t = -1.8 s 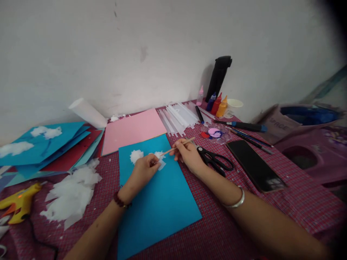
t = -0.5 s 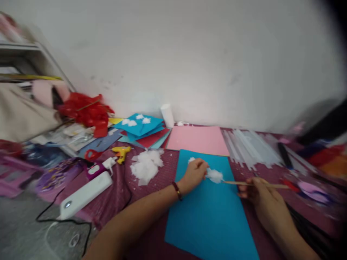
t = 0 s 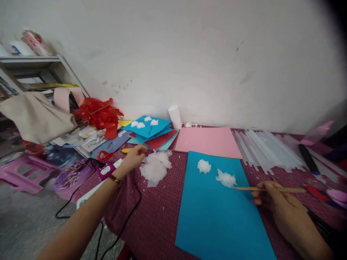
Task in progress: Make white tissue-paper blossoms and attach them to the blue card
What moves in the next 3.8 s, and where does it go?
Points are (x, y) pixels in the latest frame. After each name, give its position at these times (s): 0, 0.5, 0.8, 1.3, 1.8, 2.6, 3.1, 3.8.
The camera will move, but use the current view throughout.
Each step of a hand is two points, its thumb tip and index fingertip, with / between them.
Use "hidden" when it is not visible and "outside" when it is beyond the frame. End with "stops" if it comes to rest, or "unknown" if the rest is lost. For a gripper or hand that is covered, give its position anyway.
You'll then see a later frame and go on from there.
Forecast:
wooden stick: (270, 189) (272, 192) (268, 190) (261, 183) (277, 195) (266, 189) (265, 184) (265, 189)
small white tissue square: hidden (158, 146) (204, 161) (224, 180) (231, 185) (226, 180) (232, 191) (232, 186)
left hand: (145, 155)/(149, 151) (156, 144)/(153, 149) (203, 162)/(198, 162) (223, 182)/(224, 184) (224, 183)/(226, 186) (224, 177)/(220, 179) (228, 187)/(222, 189) (228, 182)/(225, 186)
right hand: (263, 184)/(258, 187) (262, 183)/(257, 187) (261, 180)/(258, 188) (257, 176)/(253, 182) (273, 186)/(270, 193) (261, 179)/(260, 187) (258, 176)/(255, 182) (259, 182)/(255, 187)

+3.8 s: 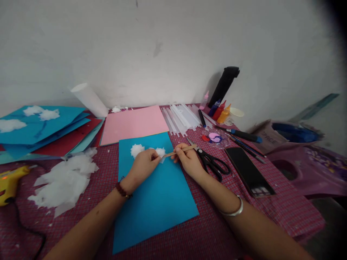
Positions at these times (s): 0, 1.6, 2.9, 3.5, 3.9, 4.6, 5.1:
small white tissue square: hidden hidden (159, 160) (159, 159) (159, 160) (153, 168) (162, 161)
left hand: (159, 157)/(157, 162) (41, 180)/(38, 181) (156, 160)/(157, 158) (157, 157)/(155, 162) (157, 157)/(155, 158) (154, 165)/(153, 166) (158, 157)/(158, 158)
right hand: (176, 148)/(175, 152) (178, 149)/(177, 153) (176, 147)/(175, 151) (173, 153)/(172, 158) (173, 154)/(171, 159) (174, 149)/(174, 153) (178, 149)/(178, 155)

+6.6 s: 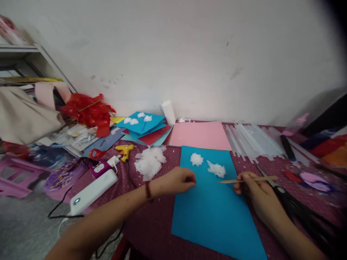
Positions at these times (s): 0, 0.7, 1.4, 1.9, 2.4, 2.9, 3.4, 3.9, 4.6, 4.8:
wooden stick: (248, 180) (248, 180) (245, 180) (252, 178) (255, 177) (252, 179) (260, 179) (244, 182) (250, 181) (253, 181)
left hand: (193, 181)/(196, 184) (154, 156)/(155, 157) (165, 147)/(161, 150) (219, 172)/(217, 174) (214, 173)/(214, 169) (216, 175)/(212, 174) (212, 173)/(212, 176) (214, 170)/(214, 171) (207, 168)/(211, 168) (206, 173)/(210, 171)
right hand: (243, 174)/(239, 180) (240, 174)/(236, 182) (239, 174)/(236, 179) (246, 171)/(242, 175) (250, 171)/(245, 174) (248, 173)/(243, 177) (254, 173)/(248, 177) (237, 179)/(231, 181) (249, 176)/(243, 182) (242, 174)/(239, 180)

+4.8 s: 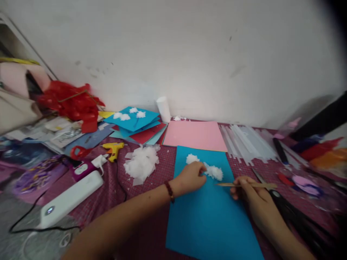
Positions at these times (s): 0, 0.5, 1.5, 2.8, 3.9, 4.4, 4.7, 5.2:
wooden stick: (247, 186) (245, 184) (243, 183) (223, 196) (244, 185) (244, 184) stops
left hand: (199, 176)/(204, 174) (150, 145)/(148, 151) (210, 168)/(208, 169) (210, 166)/(209, 167) (145, 151)/(145, 152) (140, 148)/(138, 149) (150, 148)/(147, 151) (153, 152)/(147, 152)
right hand: (237, 179)/(233, 184) (238, 177)/(232, 183) (238, 178)/(233, 180) (221, 197)/(216, 198) (236, 178)/(232, 184) stops

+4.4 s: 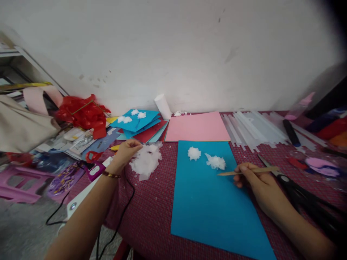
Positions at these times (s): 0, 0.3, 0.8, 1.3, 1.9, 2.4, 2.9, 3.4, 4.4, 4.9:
wooden stick: (248, 171) (249, 170) (251, 170) (250, 171) (251, 171) (248, 170) (251, 166) (260, 167) (238, 179) (249, 173)
left hand: (143, 146)/(142, 148) (151, 145)/(149, 149) (154, 149)/(149, 149) (150, 158)/(152, 140) (146, 178)/(146, 181) (150, 184)/(153, 182) (212, 167)/(211, 172) (215, 167)/(214, 170) (207, 162)/(210, 161) (162, 166)/(166, 167)
right hand: (239, 166)/(237, 173) (240, 165)/(238, 173) (240, 164)/(237, 172) (239, 165)/(236, 172) (238, 165)/(236, 172) (241, 165)/(239, 171) (243, 160)/(240, 165) (253, 160)/(248, 166) (238, 177)/(233, 183) (239, 167)/(237, 175)

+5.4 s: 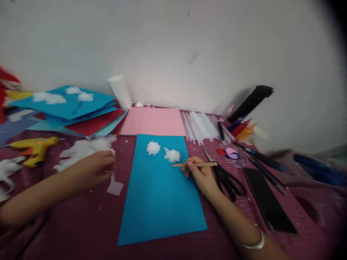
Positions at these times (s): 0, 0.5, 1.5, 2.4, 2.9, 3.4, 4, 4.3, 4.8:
wooden stick: (195, 165) (195, 161) (193, 171) (180, 181) (200, 161) (195, 165) (196, 161) (196, 162) (190, 168)
small white tissue square: (112, 177) (167, 164) (172, 160) hidden hidden hidden hidden hidden hidden
small white tissue square: (115, 188) (115, 188) (115, 188) (115, 188) (115, 188) (118, 188) (169, 165) (172, 160) (172, 160)
left hand: (113, 170)/(112, 174) (165, 160)/(164, 165) (168, 156)/(170, 158) (163, 159)/(170, 156) (145, 147)/(150, 145) (117, 184)/(113, 187) (167, 163)/(166, 166) (166, 158)/(168, 160) (169, 156)/(170, 157)
right hand: (189, 161)/(187, 167) (190, 158)/(186, 160) (188, 169)/(182, 170) (177, 180)/(174, 180) (196, 157)/(193, 162) (189, 162)/(187, 166) (191, 158)/(188, 160) (192, 158)/(189, 160) (185, 166)/(180, 169)

